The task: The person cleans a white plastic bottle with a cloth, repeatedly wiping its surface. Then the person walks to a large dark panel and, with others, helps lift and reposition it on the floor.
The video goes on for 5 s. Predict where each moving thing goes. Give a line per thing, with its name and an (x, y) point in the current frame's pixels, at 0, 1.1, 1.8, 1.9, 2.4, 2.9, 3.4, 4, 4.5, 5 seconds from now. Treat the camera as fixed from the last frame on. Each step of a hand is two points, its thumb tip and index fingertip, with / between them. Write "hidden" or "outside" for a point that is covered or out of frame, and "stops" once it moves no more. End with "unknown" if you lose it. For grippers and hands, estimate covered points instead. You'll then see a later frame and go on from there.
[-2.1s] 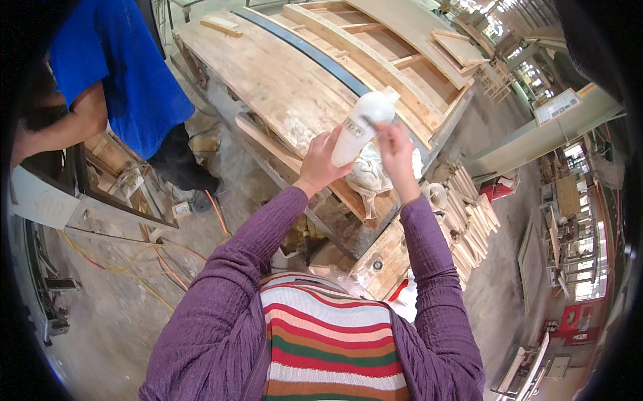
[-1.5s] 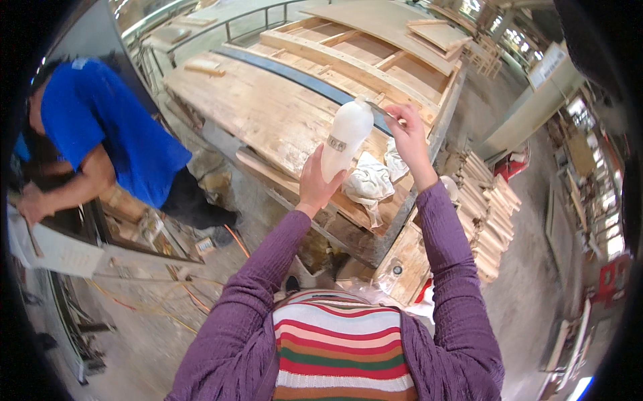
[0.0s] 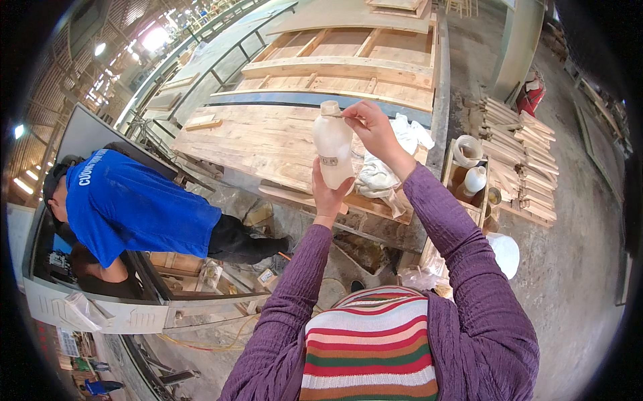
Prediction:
white plastic bottle: (334, 145) (336, 142) (342, 142) (344, 142) (346, 142) (344, 141) (346, 140) (343, 140) (328, 141) (335, 142)
small metal scraper blade: (335, 115) (332, 150) (338, 142) (341, 113) (348, 119) (346, 118) (348, 126) (346, 147) (375, 128) (386, 188)
left hand: (348, 175)/(319, 155) (350, 171)/(320, 149) (360, 176)/(326, 152) stops
right hand: (346, 120)/(344, 115) (348, 150)/(343, 146) (350, 134)/(347, 131) (352, 123)/(349, 119) (354, 127)/(353, 124) (350, 129)/(348, 126) (349, 130)/(348, 128) (351, 135)/(347, 132) (378, 141)/(376, 137) (396, 195)/(388, 191)

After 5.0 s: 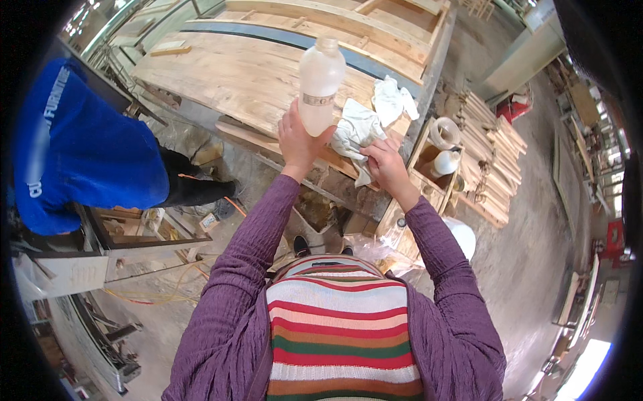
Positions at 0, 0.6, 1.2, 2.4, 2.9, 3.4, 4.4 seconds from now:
white plastic bottle: (320, 87) (321, 93) (300, 100) (301, 103) (301, 103) (305, 100) (317, 100)
small metal scraper blade: (362, 148) (364, 167) (377, 143) (380, 158) (399, 187) (399, 150) (329, 114)
left hand: (335, 128)/(297, 98) (331, 134)/(300, 102) (321, 133)/(289, 110) (378, 155)/(375, 148) (376, 146)/(373, 141) (318, 132)/(282, 99) (332, 132)/(306, 110)
right hand: (370, 158)/(364, 152) (374, 173)/(367, 168) (386, 152)/(385, 144) (383, 166)/(380, 150) (408, 199)/(403, 188) (406, 160)/(405, 153) (339, 110)/(337, 106)

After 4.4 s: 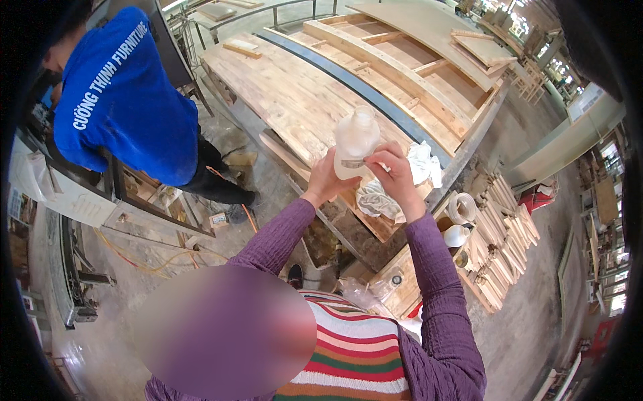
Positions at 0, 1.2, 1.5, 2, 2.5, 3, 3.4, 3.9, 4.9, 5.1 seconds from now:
white plastic bottle: (355, 144) (352, 134) (355, 136) (367, 137) (350, 139) (357, 135) (357, 139) (354, 136) (355, 139) (361, 135)
small metal scraper blade: (361, 160) (356, 97) (360, 101) (361, 101) (361, 100) (369, 118) (368, 104) (368, 102) (369, 106) (359, 122)
left hand: (358, 178)/(342, 150) (357, 164)/(341, 128) (358, 165)/(344, 128) (360, 164)/(346, 129) (353, 169)/(339, 132) (357, 164)/(344, 130) (358, 167)/(345, 133) (356, 167)/(344, 131) (358, 167)/(346, 134) (366, 162)/(351, 129)
right hand: (370, 160)/(370, 156) (368, 103)/(366, 98) (372, 109)/(372, 103) (371, 141)/(370, 137) (367, 108)/(369, 103) (371, 123)/(373, 119) (374, 115)/(375, 112) (375, 111)/(378, 108) (372, 114)/(377, 113) (372, 126)/(374, 125)

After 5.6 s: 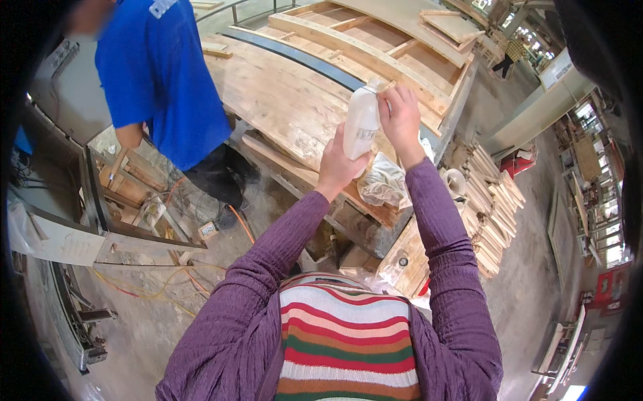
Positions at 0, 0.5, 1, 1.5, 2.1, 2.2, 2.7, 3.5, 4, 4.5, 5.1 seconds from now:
white plastic bottle: (363, 120) (359, 120) (359, 115) (369, 130) (358, 125) (358, 119) (356, 125) (357, 124) (358, 126) (362, 124) (350, 123)
small metal scraper blade: (372, 91) (368, 98) (357, 128) (389, 92) (380, 97) (353, 126) (375, 93) (378, 94) (377, 97) (364, 125) (366, 88)
left hand: (366, 152)/(349, 123) (368, 153)/(347, 122) (368, 151)/(344, 118) (366, 162)/(347, 129) (358, 156)/(337, 129) (358, 155)/(338, 129) (361, 158)/(337, 131) (362, 159)/(337, 132) (363, 157)/(338, 130) (362, 157)/(338, 131) (353, 158)/(328, 129)
right hand: (380, 97)/(385, 100) (381, 104)/(382, 104) (373, 128)/(376, 126) (396, 96)/(399, 93) (375, 110)/(379, 106) (365, 125)/(370, 121) (383, 101)/(385, 99) (381, 106)/(384, 106) (383, 106)/(385, 105) (375, 126)/(374, 124) (373, 93)/(373, 89)

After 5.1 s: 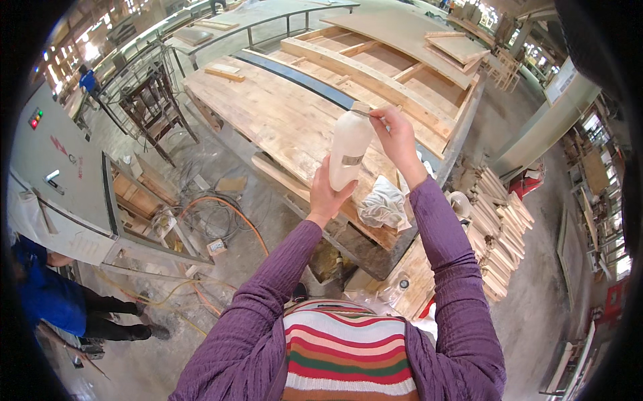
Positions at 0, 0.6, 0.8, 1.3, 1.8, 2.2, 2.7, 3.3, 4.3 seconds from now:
small metal scraper blade: (363, 113) (370, 123) (347, 151) (361, 114) (367, 119) (368, 118) (360, 123) (366, 116) (363, 119)
right hand: (370, 119)/(369, 115) (374, 127)/(375, 125) (361, 152)/(362, 150) (369, 118)/(370, 117) (375, 128)/(377, 128) (376, 123)/(377, 123) (366, 129)/(369, 129) (371, 126)/(374, 128) (371, 129)/(373, 128)

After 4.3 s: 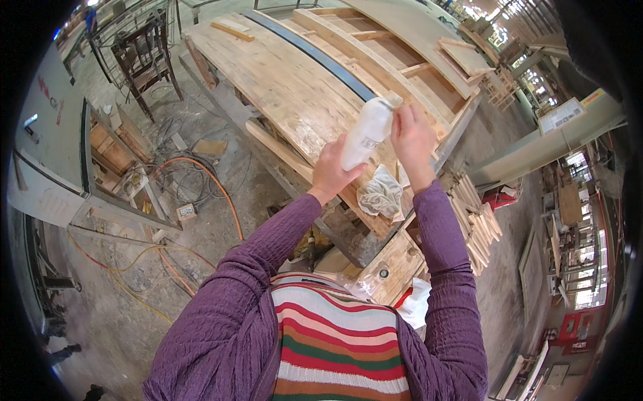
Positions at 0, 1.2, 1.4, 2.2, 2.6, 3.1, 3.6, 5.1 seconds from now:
white plastic bottle: (368, 131) (358, 126) (359, 129) (369, 138) (367, 137) (365, 133) (355, 128) (359, 130)
small metal scraper blade: (390, 107) (364, 128) (385, 100) hidden hidden (391, 112) (365, 127) (382, 115)
right hand: (395, 119)/(397, 119) (374, 132)/(377, 132) (390, 111)/(393, 112) (392, 132)/(393, 130) (383, 135)/(386, 134) (393, 124)/(396, 124) (380, 132)/(384, 131) (391, 123)/(394, 125)

